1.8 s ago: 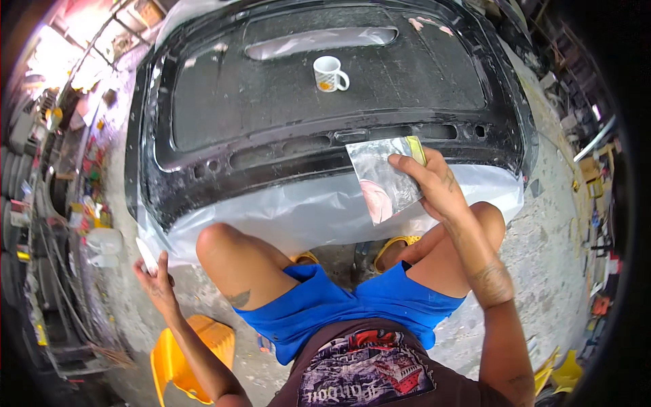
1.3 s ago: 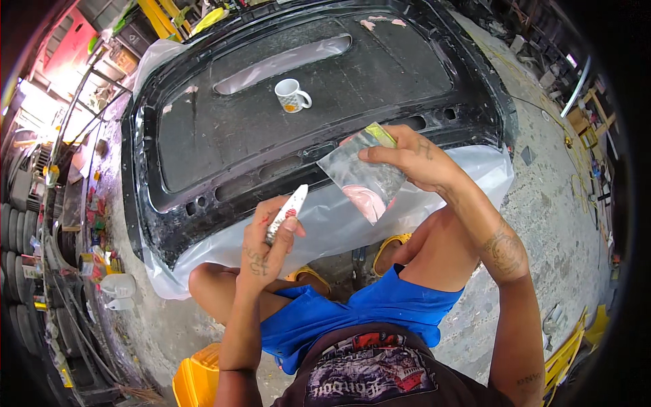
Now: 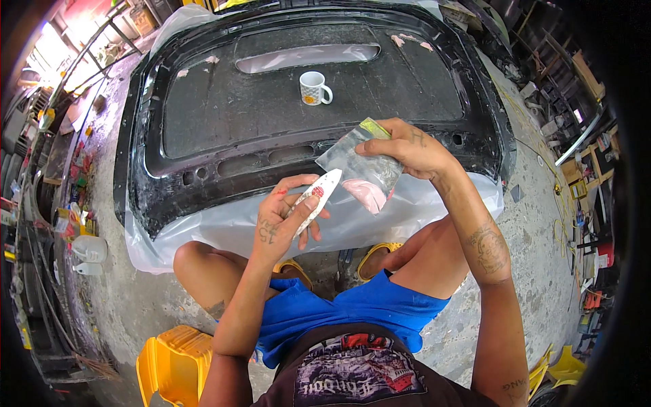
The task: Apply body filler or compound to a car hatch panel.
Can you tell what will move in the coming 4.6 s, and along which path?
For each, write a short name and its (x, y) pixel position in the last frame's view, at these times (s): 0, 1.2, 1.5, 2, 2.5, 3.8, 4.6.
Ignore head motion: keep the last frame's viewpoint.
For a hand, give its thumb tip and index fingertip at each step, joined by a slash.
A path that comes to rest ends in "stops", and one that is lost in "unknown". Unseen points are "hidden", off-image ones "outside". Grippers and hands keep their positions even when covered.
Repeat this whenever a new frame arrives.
white plastic spreader with red logo: (316, 198) (333, 204) (340, 217) (325, 204) (282, 198) (261, 190) (237, 177)
metal scraper plate with pink filler: (361, 165) (355, 168) (360, 162) (345, 208) (393, 142) (378, 144) (381, 139)
left hand: (313, 198)/(315, 180) (334, 208)/(339, 191) (338, 216)/(346, 201) (304, 195)/(316, 182) (265, 192)/(275, 195) (248, 190)/(255, 194) (225, 191)/(233, 194)
right hand: (361, 149)/(359, 151) (359, 154)/(353, 157) (368, 148)/(361, 153) (362, 196)/(352, 194) (408, 127)/(404, 130) (382, 118)/(385, 118) (342, 176)/(347, 155)

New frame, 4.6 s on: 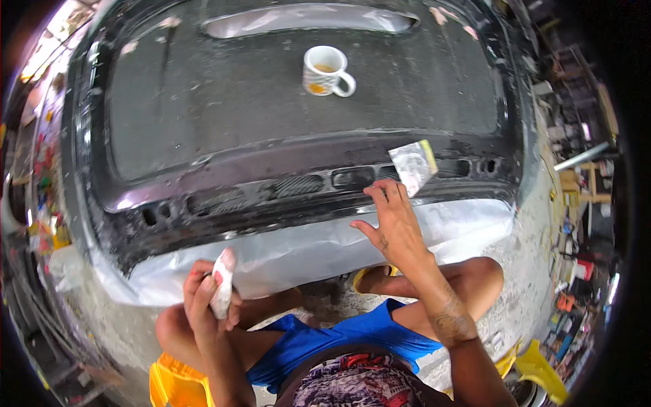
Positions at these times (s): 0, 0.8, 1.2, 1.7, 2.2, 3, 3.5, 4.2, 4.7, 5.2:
white plastic spreader with red logo: (222, 283) (232, 272) (232, 274) (233, 275) (234, 274) (229, 276) (231, 278) (230, 266) (249, 205) (255, 201)
left hand: (205, 277)/(215, 272) (214, 268)/(227, 264) (214, 271)/(225, 263) (214, 272)/(227, 266) (215, 273)/(227, 267) (210, 273)/(224, 269) (214, 275)/(225, 267) (213, 265)/(223, 260) (242, 208)/(244, 207) (252, 209)/(252, 204)
right hand: (359, 223)/(369, 192) (307, 223)/(297, 191) (309, 214)/(296, 183) (316, 206)/(295, 186) (310, 204)/(297, 188) (301, 202)/(298, 192) (306, 209)/(298, 195) (306, 211)/(304, 194) (304, 208)/(299, 192) (305, 202)/(302, 196)

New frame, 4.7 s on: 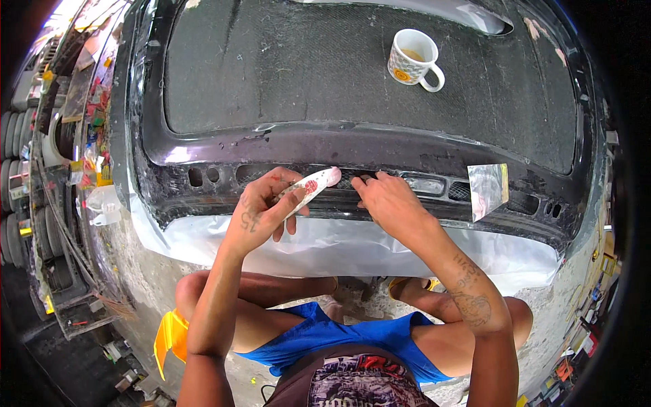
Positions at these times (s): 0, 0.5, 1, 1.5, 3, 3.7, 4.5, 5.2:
white plastic spreader with red logo: (307, 189) (314, 187) (326, 185) (334, 181) (338, 179) stops
left hand: (299, 192)/(302, 190) (310, 195)/(311, 189) (323, 195)/(321, 186) (325, 194)/(329, 182) (330, 191)/(335, 180) (332, 189)/(337, 181) (328, 194)/(331, 188) (327, 196)/(331, 188)

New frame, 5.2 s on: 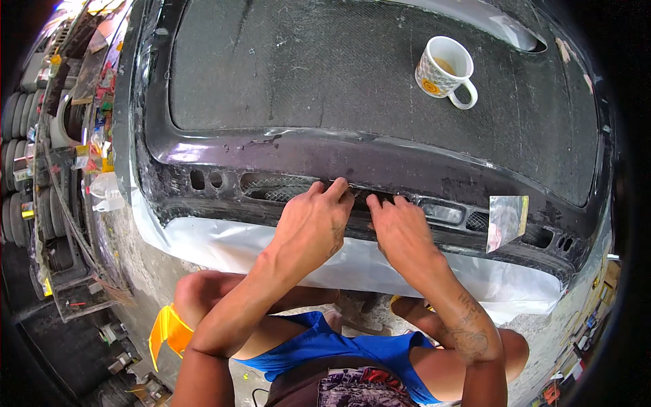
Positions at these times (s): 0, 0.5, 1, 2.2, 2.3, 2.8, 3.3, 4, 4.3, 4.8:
left hand: (337, 213)/(342, 204) (335, 219)/(344, 201) (336, 217)/(345, 203) (334, 216)/(349, 207) (334, 217)/(346, 209) (332, 212)/(346, 204) (321, 205)/(336, 197) (328, 203)/(333, 195) (334, 202)/(337, 197) (340, 207)/(343, 201)

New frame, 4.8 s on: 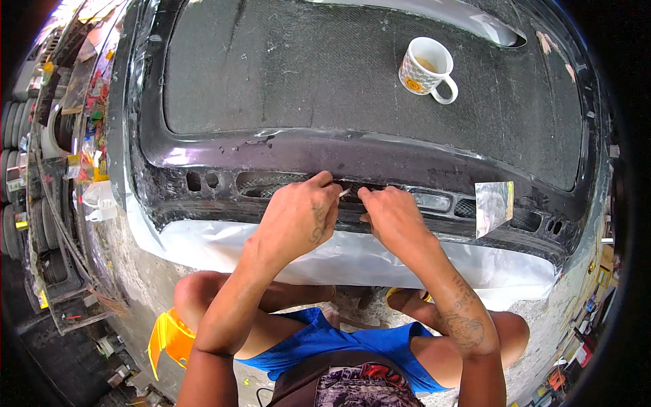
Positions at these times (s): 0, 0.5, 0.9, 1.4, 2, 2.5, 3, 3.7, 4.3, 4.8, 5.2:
white plastic spreader with red logo: (342, 193) (341, 197) (338, 196) (320, 194) (294, 194) (207, 267) (150, 295) (169, 290) (194, 282) (233, 178) (276, 198)
left hand: (333, 200)/(336, 195) (331, 203)/(334, 197) (325, 203)/(332, 196) (312, 195)/(321, 186) (281, 184)/(297, 184) (183, 264)/(206, 246) (131, 299)/(130, 274) (126, 277)/(100, 224) (171, 303)/(177, 265) (207, 191)/(229, 163) (256, 197)/(265, 181)
right hand: (370, 207)/(368, 200) (368, 209)/(368, 199) (366, 215)/(369, 201) (367, 215)/(369, 200) (370, 214)/(372, 198) (367, 205)/(372, 187) (371, 207)/(373, 186) (334, 182)/(335, 176) (343, 184)/(342, 182) (363, 200)/(363, 183) (368, 208)/(372, 191)

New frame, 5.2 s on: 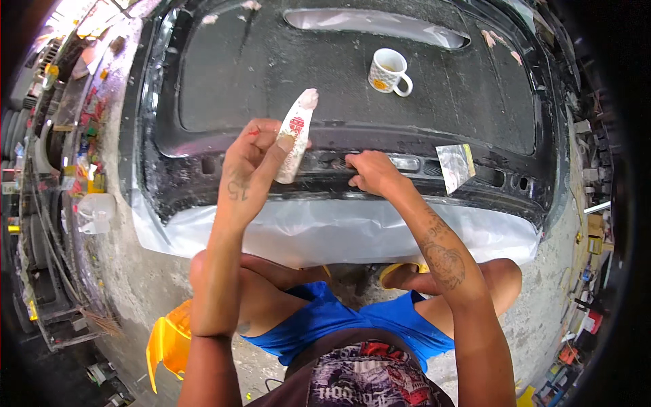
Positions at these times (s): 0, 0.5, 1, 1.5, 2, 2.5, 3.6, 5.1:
white plastic spreader with red logo: (295, 135) (287, 130) (281, 125) (277, 128) (279, 124) (313, 161) (333, 161) (332, 162)
left hand: (283, 132)/(286, 126) (286, 145)/(284, 131) (279, 142)/(275, 130) (278, 144)/(274, 132) (280, 141)/(276, 128) (307, 169)/(312, 155) (319, 169)/(328, 158) (317, 173)/(328, 163)

